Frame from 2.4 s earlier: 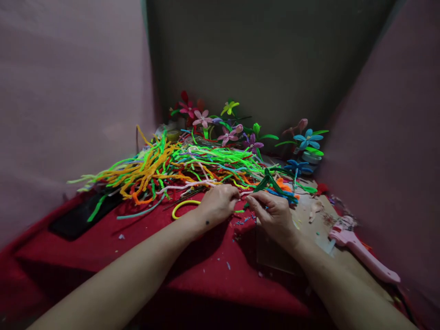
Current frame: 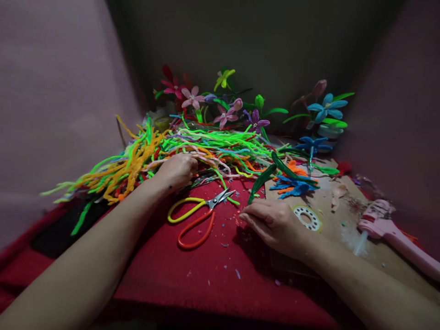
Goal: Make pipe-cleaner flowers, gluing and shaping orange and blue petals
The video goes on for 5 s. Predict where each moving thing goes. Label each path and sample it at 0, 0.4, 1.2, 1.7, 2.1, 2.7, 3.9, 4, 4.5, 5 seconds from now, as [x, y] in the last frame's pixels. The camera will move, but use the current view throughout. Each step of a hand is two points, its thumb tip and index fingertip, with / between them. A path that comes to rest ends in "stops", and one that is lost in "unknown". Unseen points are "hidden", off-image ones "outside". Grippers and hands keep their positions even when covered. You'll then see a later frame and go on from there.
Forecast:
wire flower stem with yellow stamen: hidden hidden hidden hidden hidden hidden [219, 159] [211, 149] [188, 133] [201, 152]
right hand: [243, 217]/[246, 225] [243, 218]/[243, 223] [245, 217]/[248, 227] [244, 218]/[246, 226] [244, 216]/[246, 225] [250, 216]/[243, 215] unknown

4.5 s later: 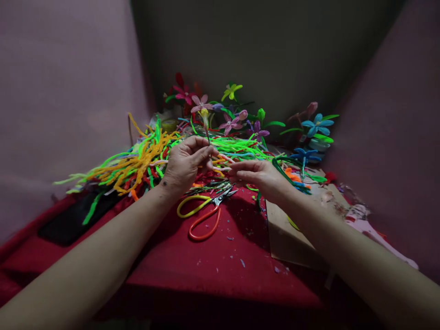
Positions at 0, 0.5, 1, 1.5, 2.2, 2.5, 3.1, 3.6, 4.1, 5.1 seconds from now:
wire flower stem with yellow stamen: [208, 137] [216, 153] [229, 165] [250, 159] [262, 162] [256, 170] [254, 173] [241, 170] [240, 183] [241, 186]
dark green pipe-cleaner leaves: [282, 172] [282, 172] [282, 172] [282, 172] [282, 172] [282, 172] [282, 172] [268, 181] [278, 163] [273, 190]
left hand: [214, 148]/[211, 149] [223, 159]/[217, 160] [238, 160]/[235, 168] [253, 150]/[248, 156] [272, 155]/[264, 159] [263, 151]/[255, 158] [259, 152]/[256, 160] [250, 158]/[252, 162] [252, 168]/[252, 173] [252, 172]/[255, 176]
right hand: [235, 175]/[230, 169] [216, 169]/[221, 175] [232, 185]/[235, 192] [262, 178]/[255, 192] [258, 182]/[255, 192] [253, 187]/[253, 199] [260, 194]/[256, 205] [282, 174]/[276, 175] [305, 175]/[297, 175] unknown

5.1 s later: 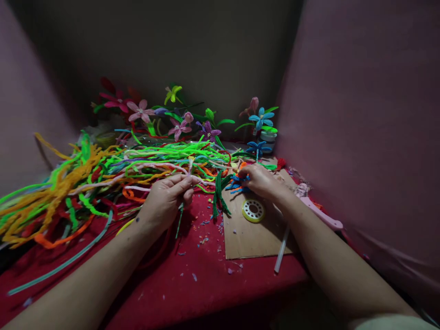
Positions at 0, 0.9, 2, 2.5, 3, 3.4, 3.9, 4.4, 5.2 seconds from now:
wire flower stem with yellow stamen: [184, 196] [185, 197] [185, 198] [184, 198] [184, 198] [186, 198] [189, 186] [187, 183] [202, 187]
orange pipe-cleaner petal: hidden hidden hidden [241, 172] [242, 172] [242, 175] [233, 165] [204, 173] [222, 185]
blue pipe-cleaner petal: hidden [247, 169] [248, 165] [252, 180] hidden hidden hidden hidden hidden
left hand: [194, 179]/[200, 181] [198, 179]/[201, 184] [198, 179]/[202, 183] [198, 178]/[202, 182] [196, 180]/[202, 183] [196, 180]/[202, 183] [194, 176]/[200, 180] [205, 187]/[199, 192] [215, 197]/[210, 203]

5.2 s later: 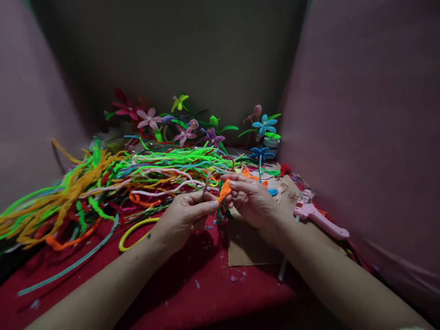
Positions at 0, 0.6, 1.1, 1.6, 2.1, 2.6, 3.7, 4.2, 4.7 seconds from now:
wire flower stem with yellow stamen: [204, 192] [190, 186] [184, 183] [157, 178] [166, 183] [167, 184] [167, 185] [163, 179] [172, 183]
orange pipe-cleaner petal: [224, 191] [220, 178] [212, 175] [185, 161] [195, 167] [195, 166] [195, 166] [194, 164] [204, 161]
pink hot glue gun: [317, 217] [305, 207] [325, 200] [212, 185] [223, 190] [223, 190] [226, 192] [253, 195] [300, 214]
left hand: [217, 203]/[212, 208] [210, 193]/[207, 195] [204, 190]/[202, 191] [180, 174]/[179, 177] [190, 180]/[189, 183] [190, 180]/[189, 183] [190, 179]/[187, 184] [187, 177]/[184, 177] [195, 183]/[190, 179]
right hand: [226, 186]/[221, 178] [317, 217]/[305, 200] [310, 209]/[308, 203] [222, 194]/[215, 187] [225, 202]/[225, 205] [227, 200]/[225, 200] [228, 204]/[225, 208] [250, 209]/[249, 198] [305, 222]/[303, 216]

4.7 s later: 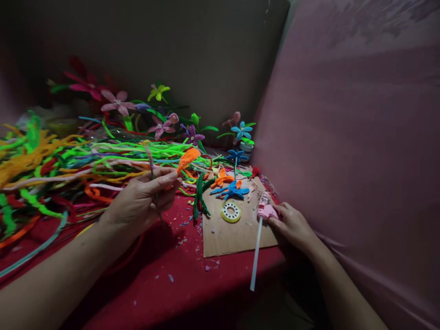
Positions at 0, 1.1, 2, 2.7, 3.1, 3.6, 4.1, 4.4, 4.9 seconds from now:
wire flower stem with yellow stamen: [153, 176] [168, 177] [178, 181] [187, 186] [188, 186] [190, 188] [193, 189] [191, 190] [189, 191]
orange pipe-cleaner petal: [188, 158] [208, 171] [210, 176] [212, 180] stops
pink hot glue gun: [267, 210] [270, 219] stops
left hand: [178, 178]/[173, 173] [173, 173]/[184, 182] [183, 182]/[190, 188] [188, 190]/[194, 197] [190, 191]/[196, 196] [192, 194]/[195, 205] [197, 194]/[200, 201] [195, 188]/[197, 198] [197, 194]/[190, 198]
right hand: [270, 217]/[269, 212] [197, 177]/[199, 177] [195, 188]/[194, 188] [194, 189]/[197, 194] [195, 189]/[197, 191] [193, 190]/[193, 187] [195, 192]/[196, 191] [193, 193]/[194, 189] [192, 192]/[194, 199]

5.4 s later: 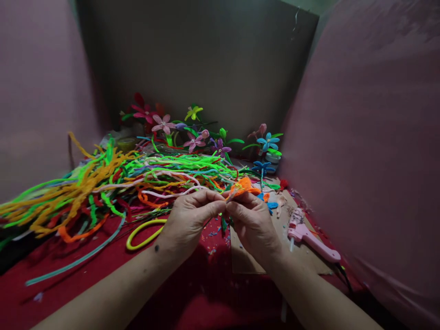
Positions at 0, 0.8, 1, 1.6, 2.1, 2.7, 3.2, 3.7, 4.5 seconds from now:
wire flower stem with yellow stamen: [222, 202] [219, 208] [215, 208] [203, 203] [203, 205] [203, 203] [204, 206] [202, 208] [215, 212]
orange pipe-cleaner petal: [241, 186] [237, 183] [232, 173] [215, 166] [216, 167] [216, 169] [217, 170] [215, 170] [226, 176]
left hand: [226, 202]/[225, 205] [227, 203]/[228, 212] [225, 197]/[227, 203] [213, 187]/[210, 190] [214, 187]/[211, 189] [213, 188]/[210, 189] [214, 188]/[211, 191] [213, 188]/[211, 190] [224, 198]/[223, 201]
right hand: [229, 205]/[231, 199] [229, 201]/[226, 208] [232, 202]/[228, 193] [296, 169]/[301, 194] [271, 200]/[267, 201] [255, 191]/[253, 188] [256, 192]/[252, 190] [263, 183]/[260, 182] [244, 194]/[244, 197]

